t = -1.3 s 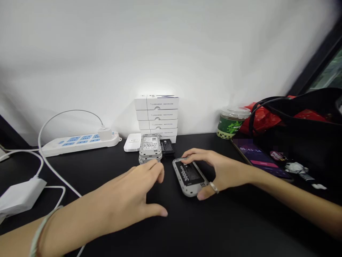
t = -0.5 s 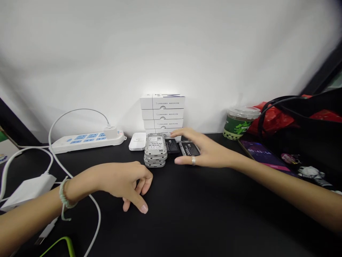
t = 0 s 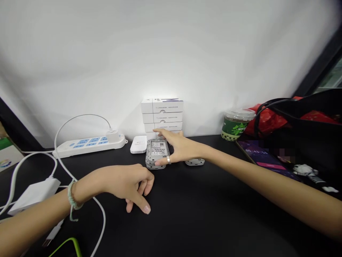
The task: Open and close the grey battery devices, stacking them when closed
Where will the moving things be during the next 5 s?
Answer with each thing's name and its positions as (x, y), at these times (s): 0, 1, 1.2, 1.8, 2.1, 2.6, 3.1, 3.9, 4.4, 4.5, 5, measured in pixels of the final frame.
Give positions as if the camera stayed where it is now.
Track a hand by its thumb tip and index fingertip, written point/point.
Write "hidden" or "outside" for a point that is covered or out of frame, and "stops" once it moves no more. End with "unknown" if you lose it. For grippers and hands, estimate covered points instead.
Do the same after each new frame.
grey open-backed device: (158, 150) (183, 196) (183, 196) (183, 196) (184, 199) (185, 198) (186, 198) (210, 152) stops
black 3000mAh battery: (172, 148) (172, 148) (173, 149) (184, 147) (183, 188) (183, 194) (184, 195) (209, 150) stops
left hand: (153, 214)/(144, 197) (186, 237)/(176, 179) (187, 234)/(174, 176) (185, 236)/(175, 179) (185, 234)/(171, 184) (186, 236)/(168, 190) (184, 243)/(169, 187) (178, 240)/(162, 194) (158, 162)/(154, 141) (158, 162)/(152, 140) (166, 177)/(162, 143)
right hand: (156, 167)/(153, 132) (179, 165)/(172, 147) (175, 160)/(172, 149) (185, 159)/(188, 140) (190, 211)/(188, 177) (191, 245)/(174, 193) (192, 246)/(178, 192) (215, 153)/(215, 136) (210, 196)/(217, 191) (209, 196)/(215, 191) (212, 199)/(212, 189)

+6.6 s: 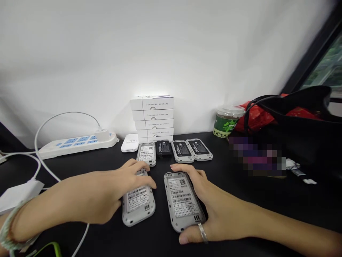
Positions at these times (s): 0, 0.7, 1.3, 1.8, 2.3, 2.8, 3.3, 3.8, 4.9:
grey open-backed device: (183, 201) (181, 206) (181, 207) (176, 202) (175, 201) (176, 200) (221, 180) stops
grey open-backed device: (138, 198) (144, 156) (145, 151) (145, 151) (145, 151) (145, 151) (145, 151) (146, 153) (168, 193)
black 3000mAh battery: (164, 148) (164, 148) (164, 148) (174, 153) (172, 184) (175, 195) (220, 177) stops
left hand: (125, 210)/(154, 185) (152, 170)/(153, 142) (174, 198)/(168, 159) (178, 246)/(166, 167) (176, 241)/(162, 167) (177, 246)/(163, 174) (170, 239)/(166, 168) (144, 165)/(144, 141) (167, 237)/(166, 164)
right hand: (186, 252)/(171, 169) outside/(168, 173) (163, 163)/(158, 141) (168, 171)/(167, 136) (164, 214)/(165, 166) (184, 244)/(164, 166) (230, 205)/(209, 170) (229, 134)/(228, 144) (179, 162)/(172, 149)

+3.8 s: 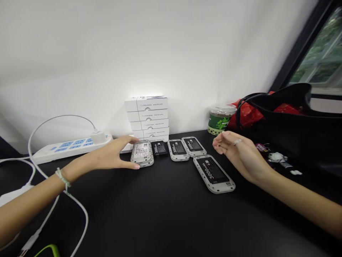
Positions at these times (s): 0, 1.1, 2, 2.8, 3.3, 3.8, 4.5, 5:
grey open-backed device: (142, 153) (164, 190) (166, 193) (165, 193) (189, 191) (189, 179) stops
grey open-backed device: (144, 164) (144, 164) (144, 164) (144, 164) (144, 164) (141, 155) (158, 193) (159, 190)
black 3000mAh battery: (159, 148) (159, 148) (162, 172) (164, 189) (189, 188) (189, 176) stops
left hand: (140, 165)/(140, 141) (163, 233)/(161, 163) (169, 225)/(151, 174) (168, 228)/(150, 177) (156, 188)/(150, 165) (143, 166)/(144, 143) (162, 236)/(160, 165) (163, 227)/(160, 168)
right hand: (220, 131)/(219, 141) (174, 161)/(167, 148) (167, 190)/(158, 154) (168, 229)/(153, 167) (194, 222)/(171, 177) (195, 205)/(176, 164) (166, 162)/(159, 145) (159, 158)/(155, 133)

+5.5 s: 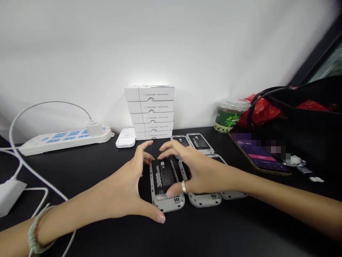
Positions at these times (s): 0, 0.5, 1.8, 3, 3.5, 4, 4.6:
grey open-backed device: (201, 187) (201, 187) (201, 187) (199, 183) (198, 184) (197, 185) (179, 202)
grey open-backed device: (167, 185) (167, 183) (197, 138) stops
black 3000mAh battery: (190, 171) (190, 171) (190, 171) (199, 179) (197, 179) (195, 181) (176, 199)
black 3000mAh battery: (165, 176) (166, 180) (199, 137) stops
left hand: (169, 217)/(151, 140) (170, 220)/(151, 144) (154, 198)/(142, 197) (152, 202)/(139, 202) unknown
right hand: (166, 197)/(158, 156) (170, 217)/(151, 161) (202, 239)/(217, 249) (212, 216)/(190, 160) (216, 218)/(189, 162) (214, 210)/(190, 160) (196, 239)/(181, 189)

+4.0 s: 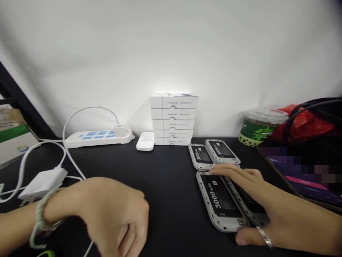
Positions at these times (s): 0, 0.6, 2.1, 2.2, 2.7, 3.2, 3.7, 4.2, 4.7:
grey open-backed device: (201, 156) (201, 156) (201, 156) (201, 156) (205, 164) (191, 212) (178, 180) (163, 155) (164, 153)
grey open-backed device: (221, 201) (202, 216) (164, 156) (164, 156) (165, 166) stops
black 3000mAh battery: (201, 154) (201, 154) (201, 154) (201, 154) (205, 161) (189, 206) (191, 158) (185, 151) (182, 151)
black 3000mAh battery: (220, 196) (202, 211) (184, 154) stops
black 3000mAh battery: (222, 149) (222, 149) (222, 149) (222, 149) (222, 149) (222, 149) (222, 149) (222, 149) (215, 162)
right hand: (240, 233)/(212, 171) outside/(202, 201) (181, 161)/(181, 154) (185, 161)/(187, 152) (206, 192)/(199, 154) (187, 250)/(185, 189) (195, 161)/(199, 140) (182, 159)/(184, 148) (199, 167)/(194, 140)

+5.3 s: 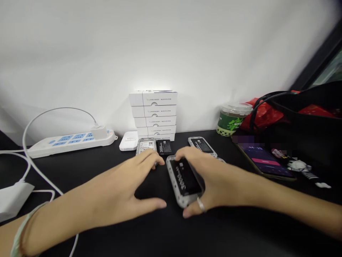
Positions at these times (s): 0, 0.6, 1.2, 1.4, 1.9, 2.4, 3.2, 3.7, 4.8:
grey open-backed device: (202, 146) (202, 146) (202, 146) (201, 147) (200, 148) (199, 145) (172, 209) (170, 212) (147, 146)
grey open-backed device: (185, 181) (172, 210) (149, 160) (147, 158) (146, 148) stops
black 3000mAh battery: (201, 145) (201, 145) (200, 144) (200, 144) (199, 144) (199, 142) (173, 202) (182, 207) (165, 144)
black 3000mAh battery: (185, 176) (172, 204) (173, 140) (166, 145) (164, 146) (164, 146) (164, 146) (164, 146) hidden
left hand: (162, 200)/(165, 168) (164, 237)/(172, 186) (152, 182)/(144, 143) (147, 178)/(141, 142) (148, 158)/(144, 136) (160, 184)/(158, 167) (170, 242)/(177, 184) (169, 238)/(179, 182) (151, 157)/(146, 135)
right hand: (186, 214)/(176, 160) (156, 214)/(171, 180) (171, 139)/(177, 132) (166, 145)/(172, 138) (188, 152)/(189, 137) (192, 159)/(192, 135) (162, 200)/(174, 178) (187, 220)/(177, 179) (237, 205)/(212, 159)

